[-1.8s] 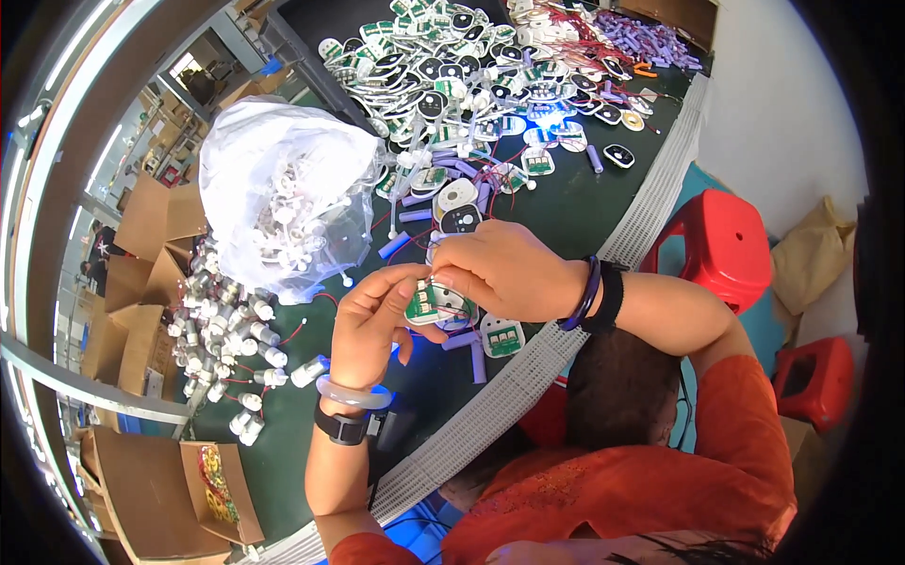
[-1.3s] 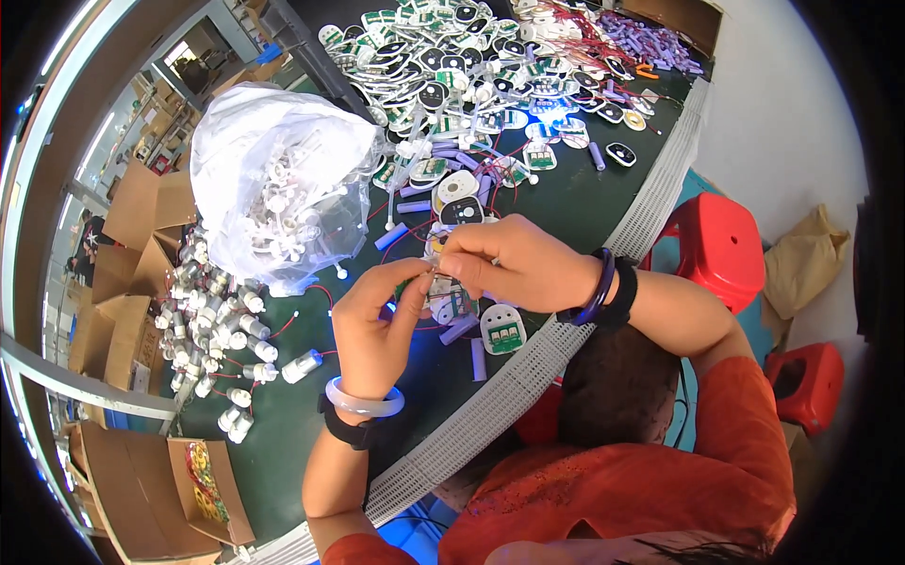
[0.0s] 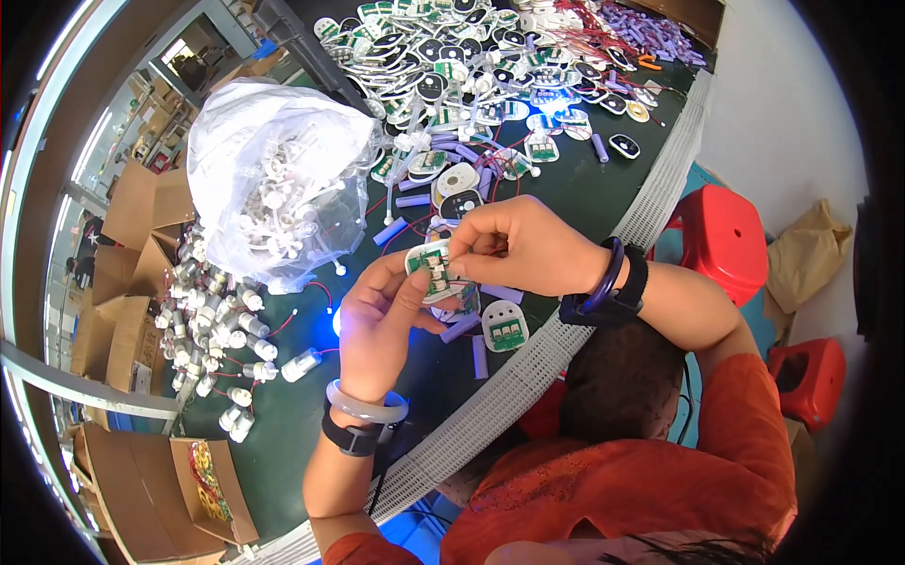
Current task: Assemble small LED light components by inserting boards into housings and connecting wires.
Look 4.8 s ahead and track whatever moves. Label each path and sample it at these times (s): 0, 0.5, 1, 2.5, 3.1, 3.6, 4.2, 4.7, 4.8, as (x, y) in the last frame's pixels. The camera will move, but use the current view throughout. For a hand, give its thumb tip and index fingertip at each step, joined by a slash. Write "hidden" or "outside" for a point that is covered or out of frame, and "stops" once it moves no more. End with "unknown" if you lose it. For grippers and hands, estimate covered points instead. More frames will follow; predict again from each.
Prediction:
left hand: (422, 270)/(430, 258) (418, 270)/(430, 261) (426, 275)/(433, 262) (425, 275)/(429, 260) (429, 280)/(429, 264) (430, 289)/(419, 265) (427, 295)/(416, 282) stops

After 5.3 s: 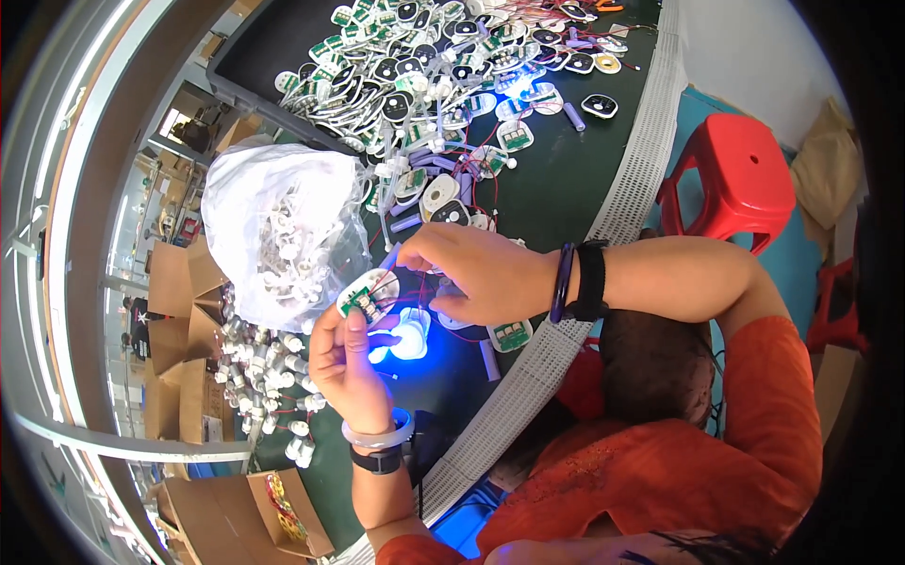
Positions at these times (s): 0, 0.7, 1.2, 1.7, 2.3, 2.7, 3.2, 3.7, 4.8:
white oval housing with green circuit board and wired pump parts: (368, 297) (264, 289) (215, 289) (190, 314) (195, 342) (223, 333) (230, 336) (239, 334) outside
left hand: (350, 314)/(354, 299) (230, 300)/(236, 274) (183, 295)/(187, 266) (152, 333)/(153, 301) (156, 359)/(165, 331) (182, 347)/(188, 323) (188, 344)/(194, 318) (196, 344)/(206, 317) outside
right hand: (438, 301)/(411, 263) (453, 342)/(445, 316) (469, 339)/(446, 313) (441, 276)/(435, 251) (431, 363)/(396, 371) (440, 383)/(408, 390) (440, 383)/(408, 387) (440, 379)/(408, 384) (454, 351)/(421, 363)

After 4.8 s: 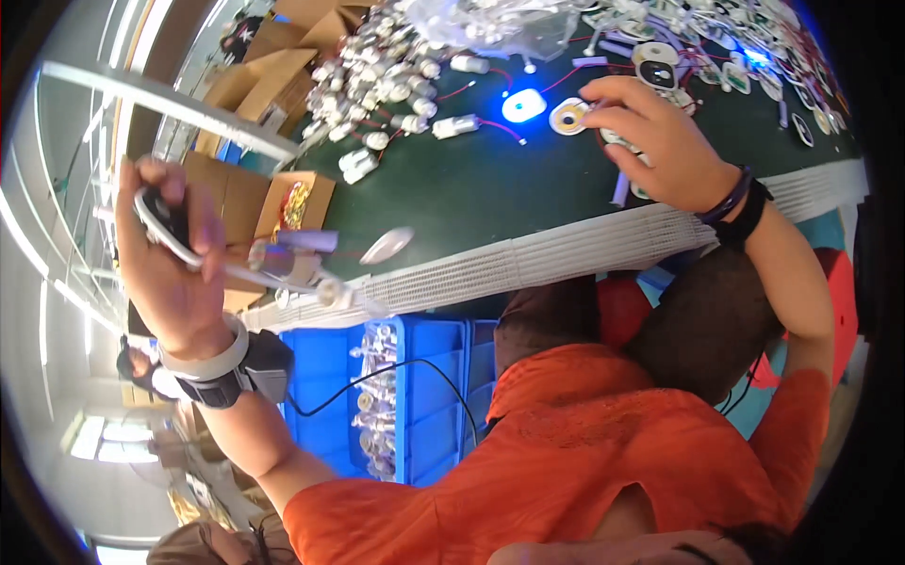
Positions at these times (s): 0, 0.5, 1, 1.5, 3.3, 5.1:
white oval housing with green circuit board and wired pump parts: (168, 223) (250, 358) (391, 360) hidden hidden hidden
left hand: (124, 179)/(157, 180) (224, 342)/(247, 351) (425, 359)/(424, 352) (416, 261)/(418, 263) (645, 248)/(643, 262) (605, 158)/(619, 178)
right hand: (617, 148)/(592, 127) (615, 177)/(602, 166) (612, 187)/(600, 176) (586, 204)/(582, 188) (723, 84)/(717, 70) (783, 77)/(790, 66)

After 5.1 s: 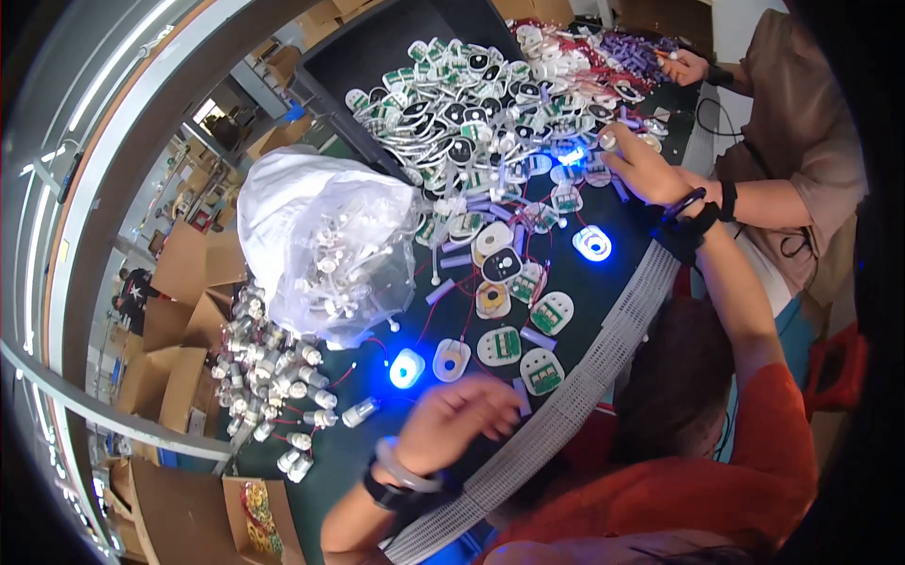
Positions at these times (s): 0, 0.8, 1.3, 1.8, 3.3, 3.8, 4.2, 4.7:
small grey and white pump motor: (612, 141) (601, 220) (603, 225) (607, 226) stops
clear tubing with white valve: hidden (452, 211) (371, 168) (583, 233) (603, 227) stops
left hand: (496, 397)/(516, 400) (458, 207)/(452, 199) (327, 148)/(328, 136) (585, 235)/(586, 228) (595, 230)/(601, 218) (590, 225)/(595, 213) (595, 226)/(598, 213) (596, 233)/(597, 222)
right hand: (605, 156)/(606, 135) (591, 236)/(599, 213) (594, 241)/(601, 220) (599, 243)/(605, 219) (606, 239)/(609, 220) (609, 236)/(611, 213) (614, 233)/(613, 209) (616, 224)/(618, 211)

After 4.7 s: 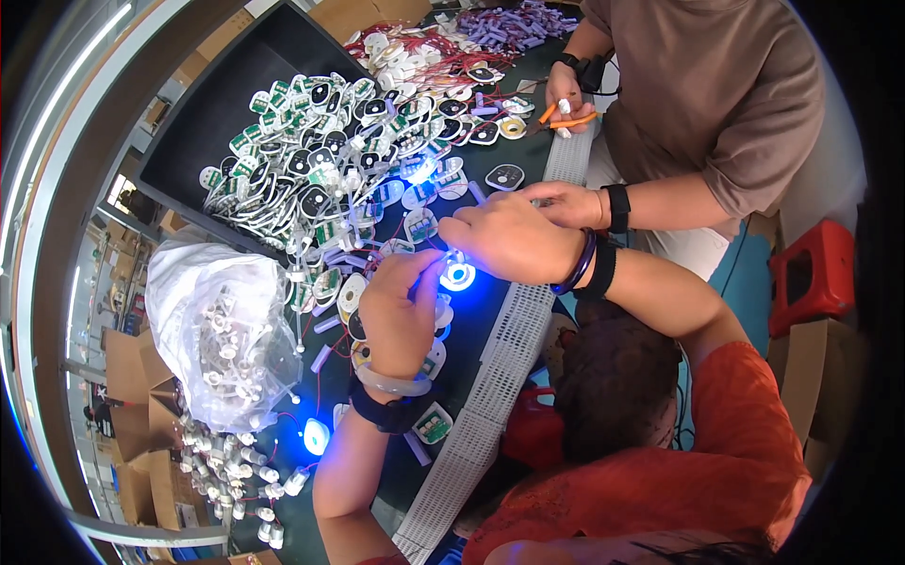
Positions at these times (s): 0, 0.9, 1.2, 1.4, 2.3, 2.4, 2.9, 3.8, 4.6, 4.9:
small grey and white pump motor: (461, 251) (472, 267) (459, 265) (462, 250) (480, 224) (482, 249) hidden hidden hidden hidden
clear tubing with white valve: (444, 257) (450, 272) (413, 306) (426, 308) (446, 263) (443, 279) hidden hidden (538, 176) (540, 172)
left hand: (440, 269)/(438, 257) (433, 288)/(453, 262) (369, 285)/(361, 268) (411, 351)/(392, 311) (504, 337)/(505, 330) (466, 348)/(473, 347) (519, 305)/(526, 302) (511, 329)/(523, 321) (532, 291)/(539, 276) (528, 290)/(536, 276)
right hand: (468, 246)/(465, 233) (473, 291)/(459, 264) (468, 270)/(461, 249) (463, 265)/(456, 241) (452, 246)/(462, 228) (458, 264)/(467, 246) (466, 294)/(455, 245) (464, 273)/(454, 260) (501, 151)/(481, 151) (505, 146)/(490, 141)

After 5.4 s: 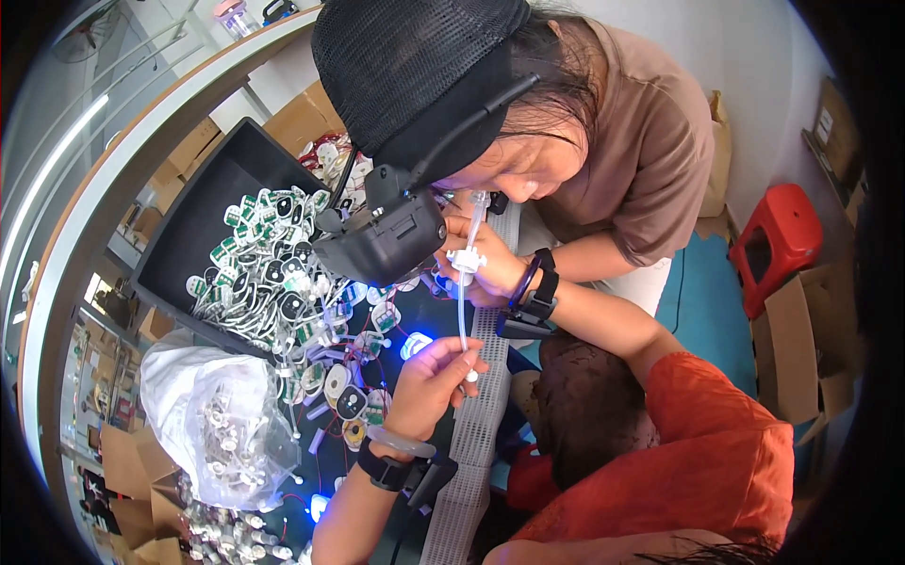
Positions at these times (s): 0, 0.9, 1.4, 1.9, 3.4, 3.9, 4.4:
clear tubing with white valve: (465, 261) (463, 273) (456, 278) (449, 308) (442, 311) stops
left hand: (471, 355)/(479, 347) (461, 399)/(466, 382) (483, 471)/(496, 461) (476, 465)/(491, 454) (476, 463)/(490, 453) unknown
right hand: (440, 243)/(429, 241) (435, 249)/(423, 250) (428, 252)/(416, 253) (416, 281)/(405, 275) (421, 289)/(417, 277) (419, 286)/(423, 278) (417, 291)/(420, 283)

